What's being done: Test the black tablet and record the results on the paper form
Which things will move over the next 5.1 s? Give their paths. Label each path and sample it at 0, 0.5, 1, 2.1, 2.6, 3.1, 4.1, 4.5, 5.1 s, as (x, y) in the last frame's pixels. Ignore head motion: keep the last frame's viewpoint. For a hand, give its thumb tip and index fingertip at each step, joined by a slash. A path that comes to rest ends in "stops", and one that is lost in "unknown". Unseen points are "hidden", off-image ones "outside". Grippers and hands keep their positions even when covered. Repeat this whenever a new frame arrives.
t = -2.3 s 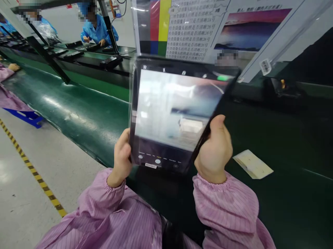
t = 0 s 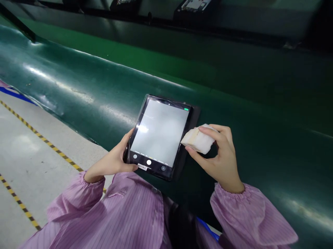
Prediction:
folded yellowish-white paper pad: (199, 140) (199, 138) (254, 126) (256, 126) (256, 126) (255, 126) (255, 127) (290, 132) (259, 123)
left hand: (139, 165)/(136, 127) (142, 143)/(137, 129) (137, 138)/(137, 130) (141, 142)/(138, 129) (137, 134)/(138, 130) (140, 162)/(139, 127) (138, 133)/(138, 131) (134, 130)/(135, 132) (145, 121)/(143, 112)
right hand: (188, 145)/(197, 127) (188, 144)/(197, 126) (216, 136)/(274, 108) (226, 135)/(280, 106) (226, 134)/(279, 106) (227, 134)/(277, 107) (230, 134)/(278, 107) (245, 134)/(312, 112) (215, 132)/(230, 113)

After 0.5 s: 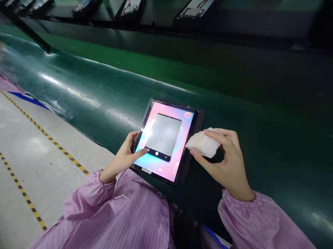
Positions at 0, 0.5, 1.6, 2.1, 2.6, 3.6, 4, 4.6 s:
folded yellowish-white paper pad: (204, 142) (261, 131) (262, 130) (262, 130) (262, 131) (261, 131) (301, 137) (267, 128)
left hand: (147, 147)/(142, 133) (141, 141)/(142, 133) (145, 145)/(142, 132) (141, 138)/(142, 133) (144, 165)/(143, 131) (142, 136)/(142, 134) (138, 133)/(140, 135) (149, 125)/(148, 116)
right hand: (193, 149)/(202, 130) (221, 140)/(281, 113) (232, 139)/(287, 111) (232, 139)/(287, 111) (233, 139)/(285, 111) (236, 139)/(286, 112) (252, 138)/(324, 116) (220, 136)/(235, 118)

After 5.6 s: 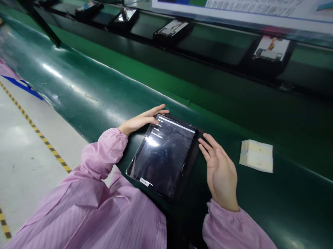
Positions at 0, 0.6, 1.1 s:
right hand: (216, 145)/(206, 135) (214, 145)/(201, 138) (206, 147)/(199, 138)

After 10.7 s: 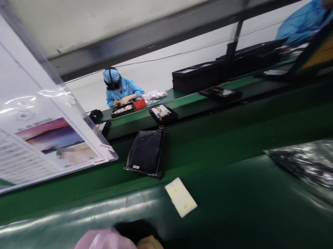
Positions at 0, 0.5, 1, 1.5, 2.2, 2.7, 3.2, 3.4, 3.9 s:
folded yellowish-white paper pad: (181, 197) (176, 194) (180, 199) (175, 196) (177, 190) (176, 190) (174, 189) (175, 189) (177, 188)

